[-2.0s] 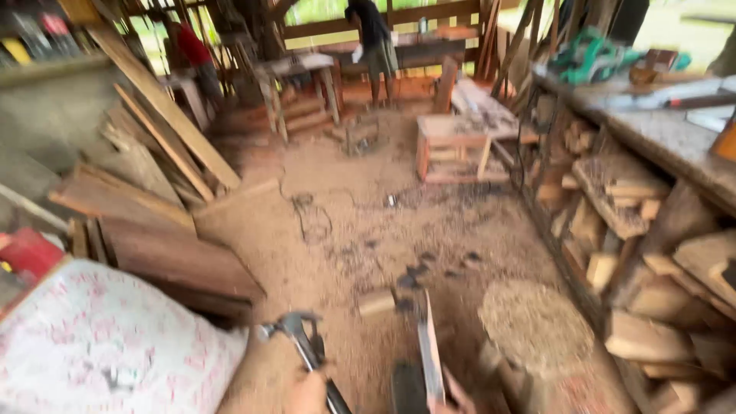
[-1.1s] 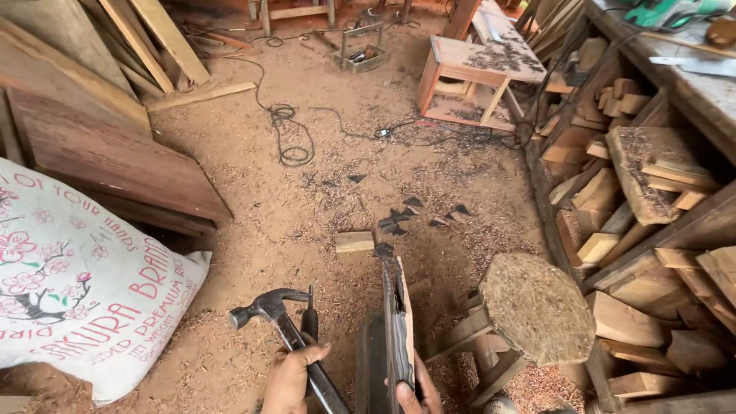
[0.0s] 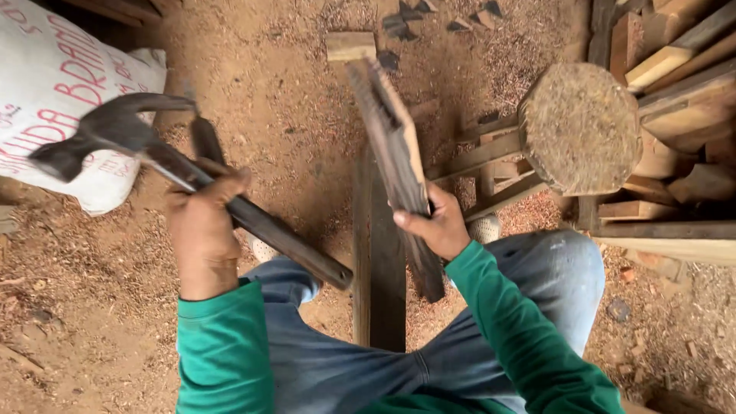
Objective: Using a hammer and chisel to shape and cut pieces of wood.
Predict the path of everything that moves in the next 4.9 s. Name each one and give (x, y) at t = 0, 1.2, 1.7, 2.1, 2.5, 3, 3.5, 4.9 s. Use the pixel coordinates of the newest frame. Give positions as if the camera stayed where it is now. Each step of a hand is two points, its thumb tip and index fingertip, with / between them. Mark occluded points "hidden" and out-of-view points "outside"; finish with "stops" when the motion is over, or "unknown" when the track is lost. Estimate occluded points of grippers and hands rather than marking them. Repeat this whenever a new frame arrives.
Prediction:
claw hammer: (184, 175) (326, 219) (272, 173) (306, 180) (310, 177) (322, 174) (315, 189) (312, 182)
wooden-handled chisel: (206, 140) (348, 209) (425, 108) (385, 159) (382, 153) (421, 89) (430, 113) (407, 131)
dark wood piece with pale edge: (397, 173) (372, 242) stops
left hand: (243, 178)/(231, 178) (348, 216)/(356, 216) (304, 172)/(298, 172) (338, 189)/(331, 195) (337, 181)/(331, 189) (325, 160)/(326, 167) (324, 180)/(323, 179) (325, 175)/(322, 179)
right hand: (397, 217)/(397, 181) (362, 195)/(349, 175) (402, 122)/(405, 111) (385, 173)/(390, 160) (382, 168)/(388, 163) (410, 102)/(407, 101) (402, 120)/(412, 123) (379, 142)/(397, 138)

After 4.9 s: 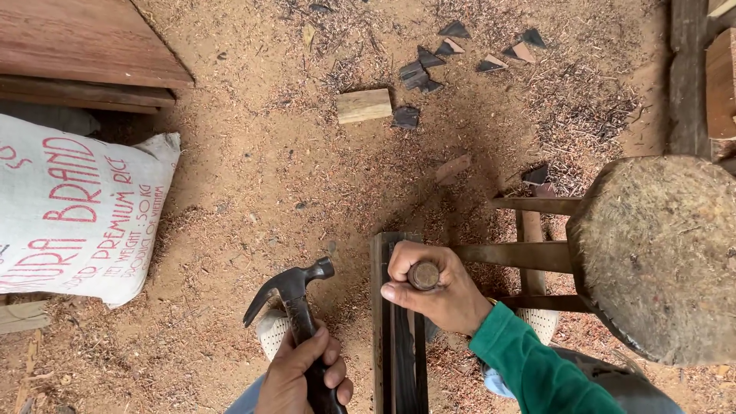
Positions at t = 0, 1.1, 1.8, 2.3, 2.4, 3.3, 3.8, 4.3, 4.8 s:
claw hammer: (306, 334) (333, 400) hidden hidden hidden hidden hidden hidden hidden
wooden-handled chisel: (422, 276) (398, 279) (352, 342) (368, 349) (368, 346) (372, 339) (371, 339) (370, 339) (358, 324)
dark wood piece with pale edge: (403, 336) (403, 336) (380, 316) (392, 315) stops
left hand: (321, 324)/(319, 323) (344, 380)/(330, 357) (342, 332)/(360, 326) (367, 368)/(364, 331) (367, 363)/(364, 326) (368, 356)/(367, 320) (367, 357)/(365, 318) (367, 355)/(366, 320) (360, 331)/(349, 298)
right hand: (384, 294)/(409, 286) (383, 358)/(373, 351) (358, 413)/(350, 390) (379, 365)/(408, 330) (378, 365)/(407, 327) (377, 361)/(407, 326) (372, 355)/(401, 323) (376, 362)/(405, 327) (375, 363)/(403, 326)

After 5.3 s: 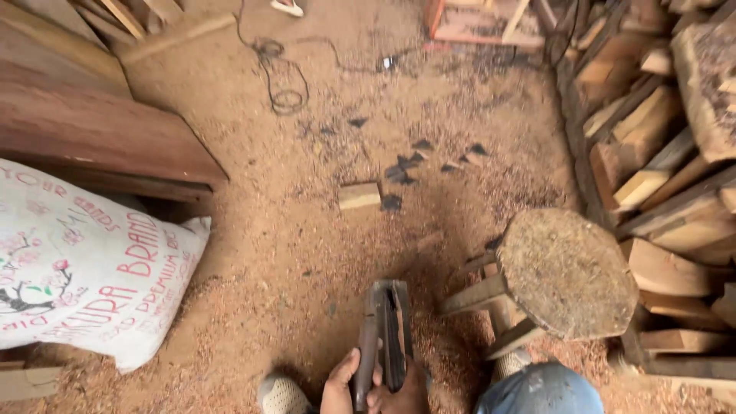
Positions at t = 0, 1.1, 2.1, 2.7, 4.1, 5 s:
claw hammer: hidden (344, 402) (331, 386) (278, 312) (293, 309) (295, 310)
wooden-handled chisel: (367, 351) (412, 261) (403, 269) (393, 274) stops
left hand: (353, 350)/(376, 345) outside (340, 373)/(334, 381) (284, 307)/(284, 299) (298, 308)/(304, 309) (301, 307)/(307, 310)
right hand: (377, 389)/(393, 358) (405, 281)/(412, 272) (395, 285)/(393, 268) (385, 290)/(381, 277) stops

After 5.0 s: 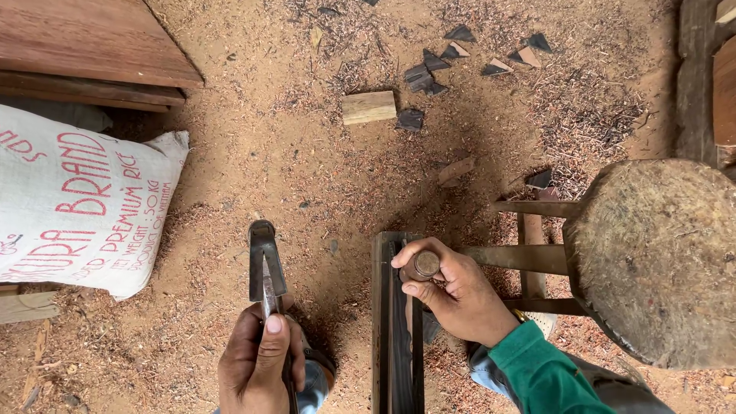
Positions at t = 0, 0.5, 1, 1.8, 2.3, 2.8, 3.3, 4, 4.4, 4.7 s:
claw hammer: (271, 310) (279, 312) (340, 322) (397, 388) (381, 329) (386, 350) (391, 374) (380, 353) (361, 362) (372, 383)
wooden-handled chisel: (420, 267) (417, 272) (425, 270) hidden hidden hidden hidden hidden (419, 268) (425, 229)
left hand: (278, 313)/(292, 304) (283, 316)/(294, 306) (348, 337)/(323, 293) (414, 394)/(421, 377) (393, 354)/(408, 301) (399, 367)/(420, 304) (411, 398)/(421, 342) (400, 374)/(406, 316) (359, 390)/(374, 344) (375, 399)/(387, 355)
right hand: (401, 286)/(400, 268) (403, 292)/(400, 272) (408, 292)/(405, 268) (421, 291)/(410, 270) (424, 293)/(403, 268) (412, 295)/(401, 273) (406, 271)/(399, 249) (409, 306)/(403, 273) (407, 290)/(406, 271) (419, 230)/(418, 223)

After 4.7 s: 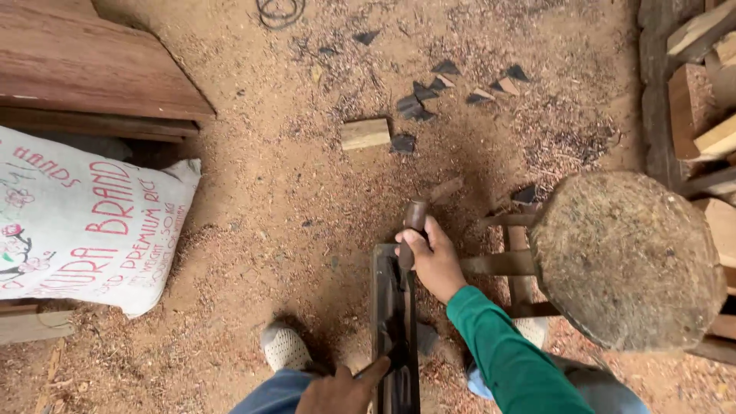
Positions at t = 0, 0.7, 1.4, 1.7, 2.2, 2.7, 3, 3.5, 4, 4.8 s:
claw hammer: (366, 375) (362, 366) (360, 365) (360, 366) (359, 366) (353, 369) (357, 373) (353, 375) (349, 371) (304, 312)
wooden-handled chisel: (412, 232) (410, 256) (414, 264) (414, 265) (416, 264) (413, 267) (408, 265) (401, 267) (399, 268) (404, 274)
left hand: (369, 390)/(379, 350) (366, 385)/(380, 345) (364, 384)/(377, 345) (363, 385)/(377, 347) (371, 386)/(378, 345) (362, 376)/(376, 348) (376, 365)/(365, 358) (373, 365)/(362, 361) (361, 384)/(373, 351) (311, 351)/(312, 303)
right hand: (406, 233)/(406, 227) (402, 274)/(401, 250) (406, 280)/(403, 259) (406, 281)/(405, 259) (409, 278)/(408, 256) (410, 278)/(411, 258) (405, 275)/(407, 254) (400, 278)/(400, 258) (398, 279)/(397, 257) (388, 291)/(390, 269)

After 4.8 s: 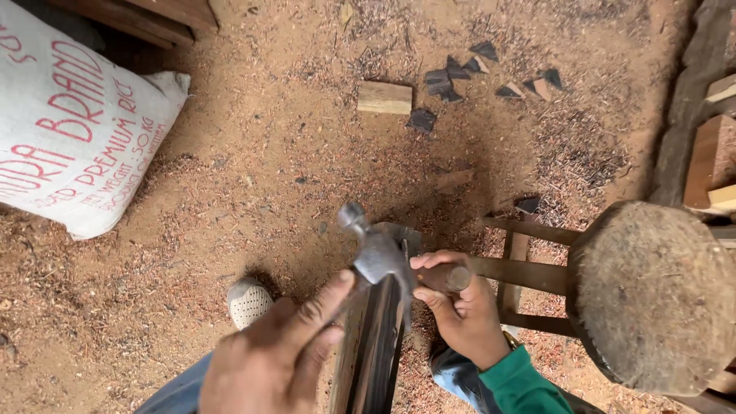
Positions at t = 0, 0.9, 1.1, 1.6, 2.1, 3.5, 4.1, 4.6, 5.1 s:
claw hammer: (333, 301) (419, 397) (396, 362) (424, 377) (404, 368) (362, 328) (361, 325) (351, 302) (426, 330)
wooden-handled chisel: (439, 277) (427, 288) hidden hidden hidden (484, 232) (450, 253) (446, 258) (437, 280)
dark wood piece with pale edge: (385, 334) (385, 334) (385, 334) (385, 334) (385, 334) (408, 316) (409, 311) (427, 300) (427, 300)
left hand: (336, 345)/(345, 293) outside/(450, 384) (401, 383)/(427, 330) outside/(444, 364) (417, 375)/(430, 319) (398, 340)/(367, 335) (394, 340)/(369, 335) (365, 298)/(363, 315) (413, 341)/(455, 305)
right hand: (417, 291)/(424, 269) (412, 309)/(412, 282) (403, 316)/(405, 289) (407, 305)/(408, 278) (433, 288)/(412, 280) (473, 233)/(485, 211) (422, 266)/(434, 251) (422, 270)/(426, 260) (412, 285)/(417, 275)

